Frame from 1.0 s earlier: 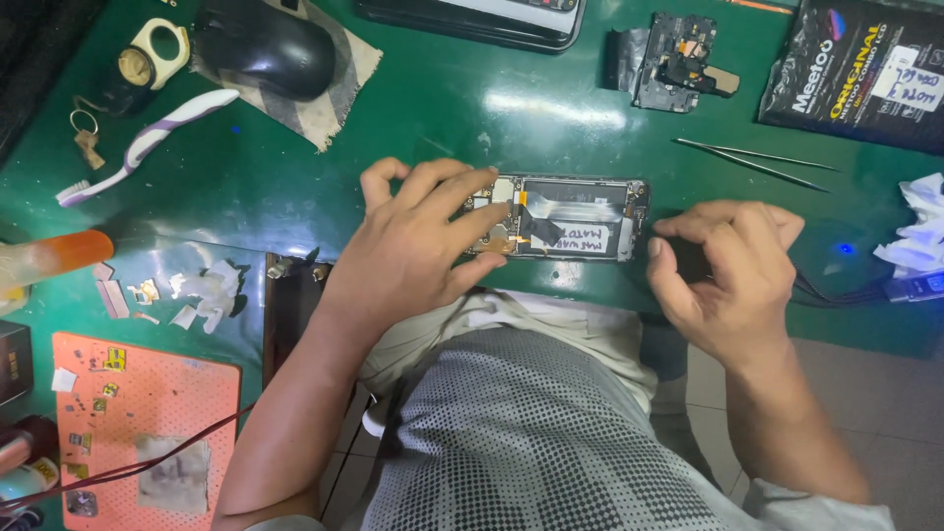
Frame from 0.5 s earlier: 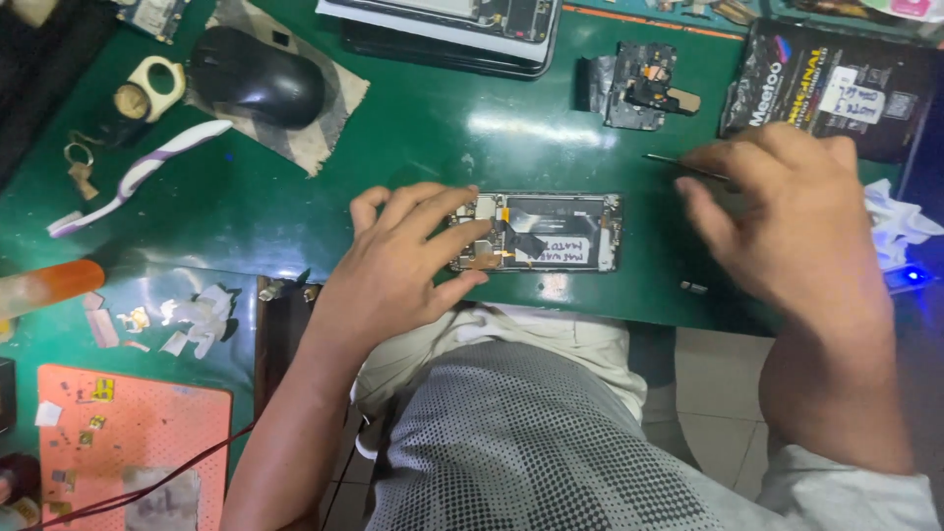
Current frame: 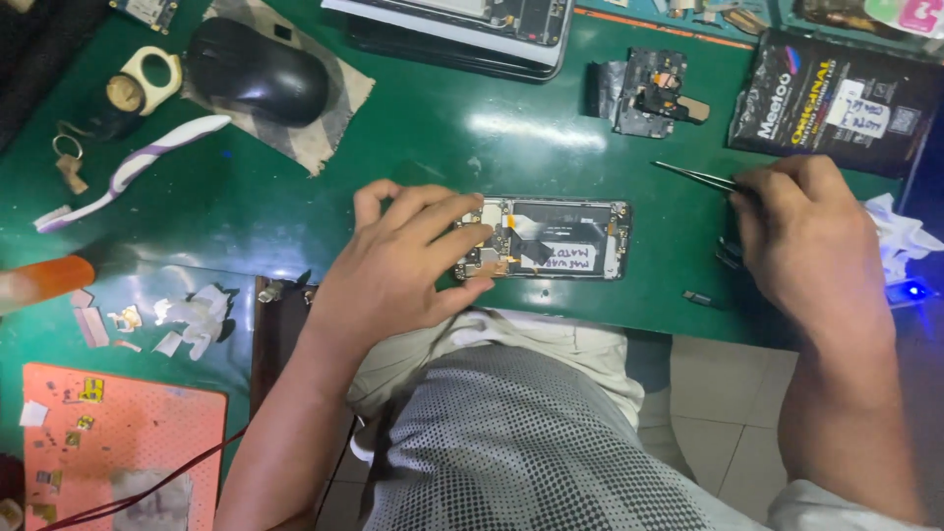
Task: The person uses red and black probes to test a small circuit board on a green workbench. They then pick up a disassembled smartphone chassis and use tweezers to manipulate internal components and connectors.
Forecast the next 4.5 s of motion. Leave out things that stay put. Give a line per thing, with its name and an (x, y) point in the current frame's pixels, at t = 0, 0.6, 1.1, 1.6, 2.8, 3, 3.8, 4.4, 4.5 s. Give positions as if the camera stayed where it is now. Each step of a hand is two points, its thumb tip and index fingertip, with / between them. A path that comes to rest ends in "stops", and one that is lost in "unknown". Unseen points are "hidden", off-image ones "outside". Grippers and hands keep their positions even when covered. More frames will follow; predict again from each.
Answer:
disassembled smartphone chassis: (540, 237) (532, 238) (535, 239) (549, 236) (576, 230) (576, 229) (562, 245) (580, 470) (567, 474)
metal tweezers: (726, 183) (601, 219) (610, 208) (846, 191) (756, 218) stops
left hand: (497, 273)/(485, 236) (495, 264)/(479, 235) (495, 266)/(486, 233) (502, 278)/(501, 232) (653, 222)/(650, 204) (654, 200)/(641, 207) (587, 297)/(593, 220) (586, 443)/(581, 350) (561, 447)/(571, 377)
right hand: (741, 199)/(745, 174) (566, 229)/(574, 207) (575, 215)/(586, 196) (795, 214)/(795, 189) (639, 260)/(654, 249) (641, 259)/(654, 249) (662, 266)/(666, 253) (620, 406)/(609, 387) (599, 420)/(590, 402)

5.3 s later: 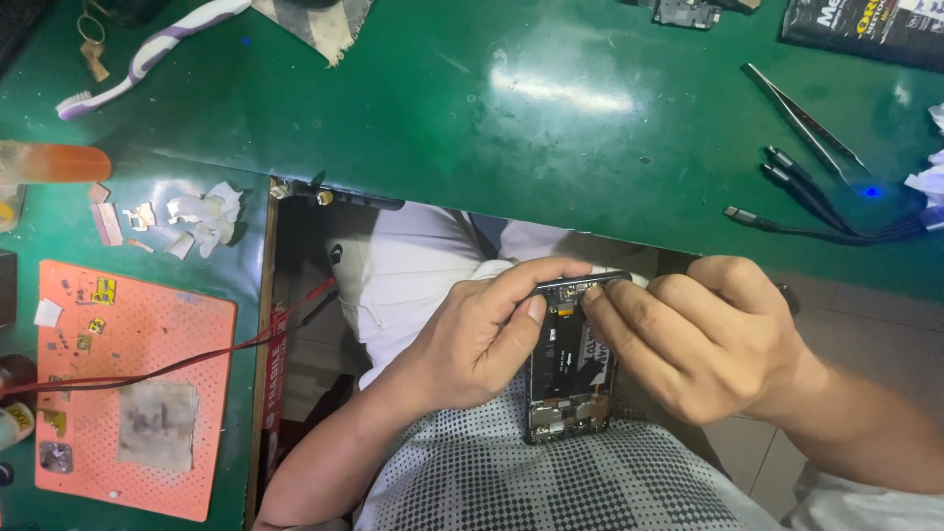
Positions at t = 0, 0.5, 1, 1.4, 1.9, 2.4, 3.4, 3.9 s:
disassembled smartphone chassis: (572, 358) (565, 357) (567, 378) (565, 394) (557, 404) (566, 398) (566, 392) (564, 387)
left hand: (540, 304)/(584, 268) (515, 327)/(574, 268) (527, 335)/(573, 284) (525, 349)/(575, 296) (533, 355)/(573, 312) (535, 359)/(551, 336) (539, 352)/(563, 292) (526, 341)/(556, 280)
right hand: (607, 306)/(597, 294) (590, 301)/(613, 302) (580, 314)/(599, 311) (596, 350)/(595, 337) (599, 375)/(603, 377) (604, 391)/(606, 369) (621, 371)/(603, 347) (599, 343)/(585, 328)

